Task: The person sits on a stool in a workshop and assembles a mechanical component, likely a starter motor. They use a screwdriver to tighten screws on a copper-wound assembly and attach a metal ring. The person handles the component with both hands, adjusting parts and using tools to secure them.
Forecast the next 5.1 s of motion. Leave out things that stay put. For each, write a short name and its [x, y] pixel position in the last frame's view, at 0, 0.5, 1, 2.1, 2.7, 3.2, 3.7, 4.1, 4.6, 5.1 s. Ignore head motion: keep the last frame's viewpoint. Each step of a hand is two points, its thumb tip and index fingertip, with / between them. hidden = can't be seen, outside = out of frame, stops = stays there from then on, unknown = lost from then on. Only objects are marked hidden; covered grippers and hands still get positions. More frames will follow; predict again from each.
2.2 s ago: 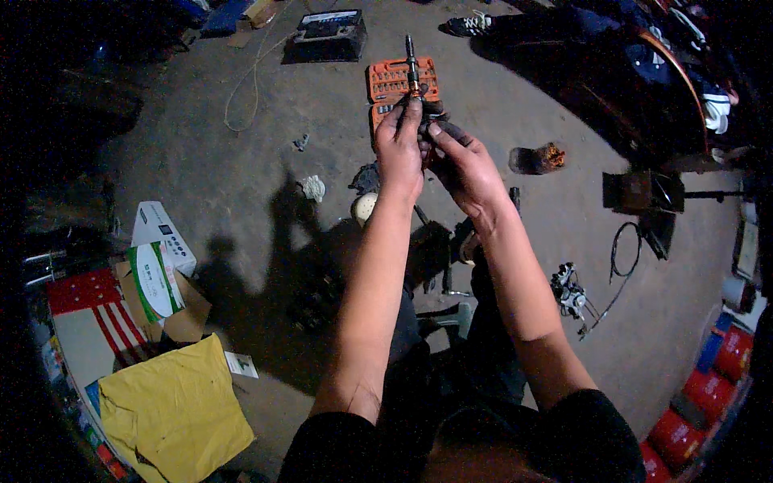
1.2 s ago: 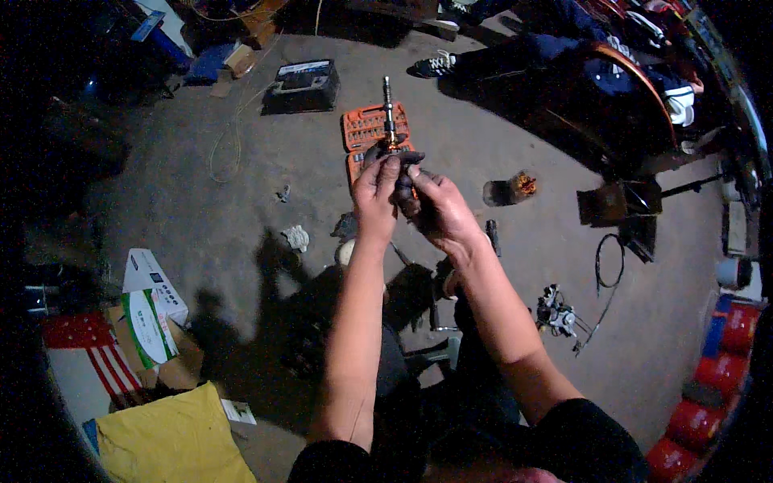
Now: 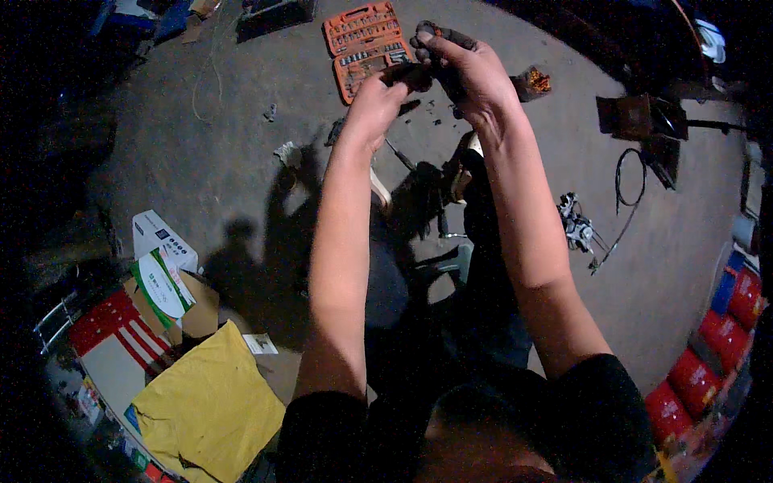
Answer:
motor armature with steel shaft: [408, 82] [410, 108] [404, 129] hidden [391, 119] [399, 127] [408, 126] stops
coil of copper wire: [428, 43] [445, 27] [453, 29] [429, 87] [430, 63] [498, 5] [427, 44] [433, 3] [397, 80] [423, 17]
left hand: [411, 80]/[419, 70] [419, 60]/[425, 59] [410, 57]/[413, 57] [408, 85]/[398, 68] [400, 57]/[403, 54] [426, 72]/[426, 77] [395, 54]/[406, 51] [402, 60]/[404, 61] [365, 64]/[379, 57] [382, 64]/[386, 64]
right hand: [424, 38]/[421, 42] [448, 23]/[440, 28] [446, 29]/[444, 30] [423, 80]/[427, 87] [440, 45]/[427, 60] [493, 11]/[483, 2] [452, 40]/[428, 44] [440, 29]/[436, 10] [423, 73]/[401, 80] [429, 52]/[426, 26]

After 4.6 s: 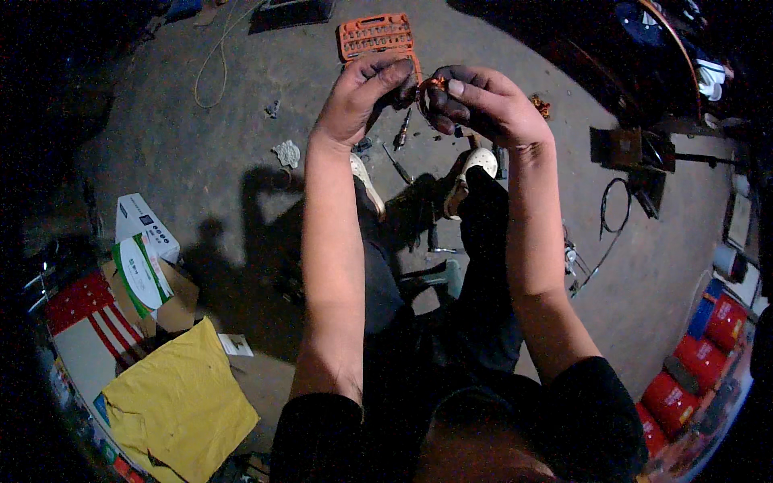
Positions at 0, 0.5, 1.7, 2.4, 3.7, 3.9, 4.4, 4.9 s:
coil of copper wire: [432, 89] [457, 34] [447, 63] [427, 43] [450, 129] [459, 127] [451, 148] [507, 111]
left hand: [403, 69]/[415, 65] [411, 73]/[411, 73] [252, 67]/[252, 36] [366, 275]/[355, 248] [247, 363]/[231, 332] [209, 389]/[188, 355] [413, 140]/[432, 119] [443, 163]/[439, 159]
right hand: [459, 87]/[436, 90] [457, 68]/[459, 43] [446, 54]/[436, 53] [432, 33]/[424, 37] [463, 109]/[443, 114] [469, 117]/[450, 124] [464, 147]/[441, 140] [502, 129]/[505, 113]

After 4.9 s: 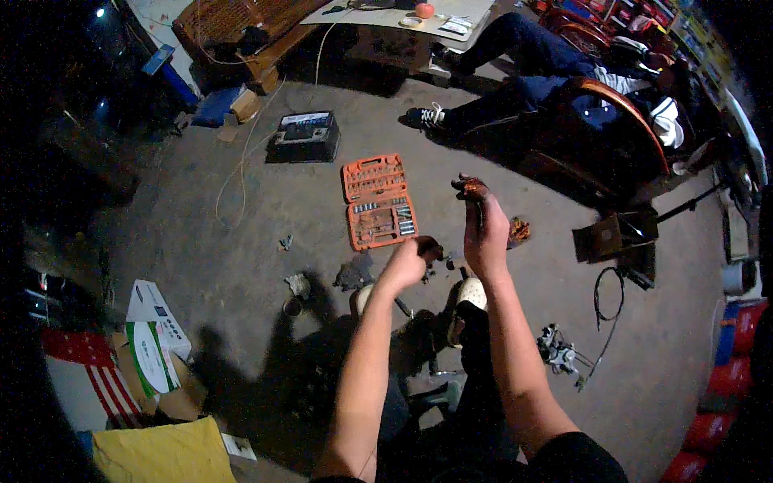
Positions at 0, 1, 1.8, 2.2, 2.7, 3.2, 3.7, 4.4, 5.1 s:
motor armature with steel shaft: [412, 275] [412, 275] [412, 275] [412, 275] [412, 275] [412, 275] [412, 275] [415, 280] [408, 257]
coil of copper wire: [472, 188] [420, 243] [473, 182] [481, 193] [463, 198] [438, 250] [419, 253] [466, 230] [446, 264]
left hand: [434, 248]/[431, 247] [391, 223]/[401, 221] [413, 235]/[414, 236] [423, 245]/[427, 243] [426, 254]/[430, 240] [420, 246]/[422, 248] [392, 224]/[394, 223] [403, 228]/[404, 223] [407, 234]/[407, 231]
right hand: [471, 203]/[471, 190] [437, 239]/[424, 238] [471, 201]/[467, 188] [539, 198]/[489, 182] [534, 202]/[479, 185] [430, 224]/[439, 250] [428, 241]/[424, 253] [460, 239]/[465, 227] [448, 265]/[451, 256]

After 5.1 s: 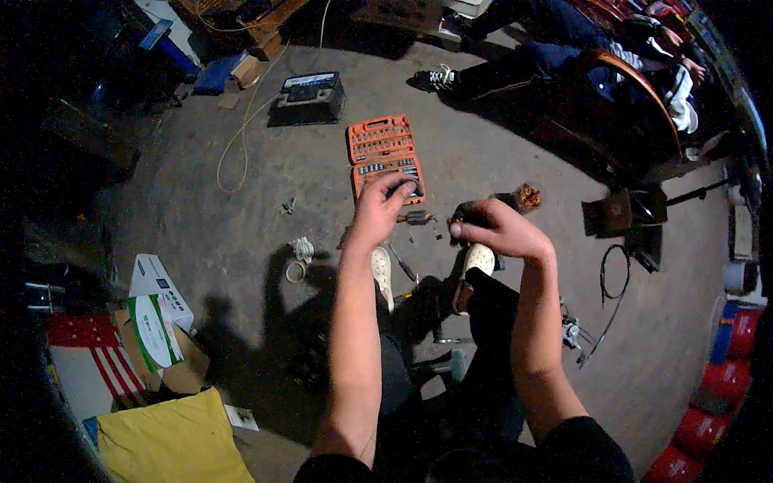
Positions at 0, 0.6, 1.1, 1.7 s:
motor armature with steel shaft: [415, 217] [447, 230] [425, 225] [416, 182]
coil of copper wire: [459, 222] [516, 153] [474, 219] [460, 197]
left hand: [417, 190]/[417, 187] [447, 216]/[434, 205] [436, 229]/[418, 199] [422, 176]/[396, 152]
right hand: [462, 223]/[464, 214] [550, 163]/[525, 133] [460, 238]/[476, 220] [489, 178]/[467, 184]

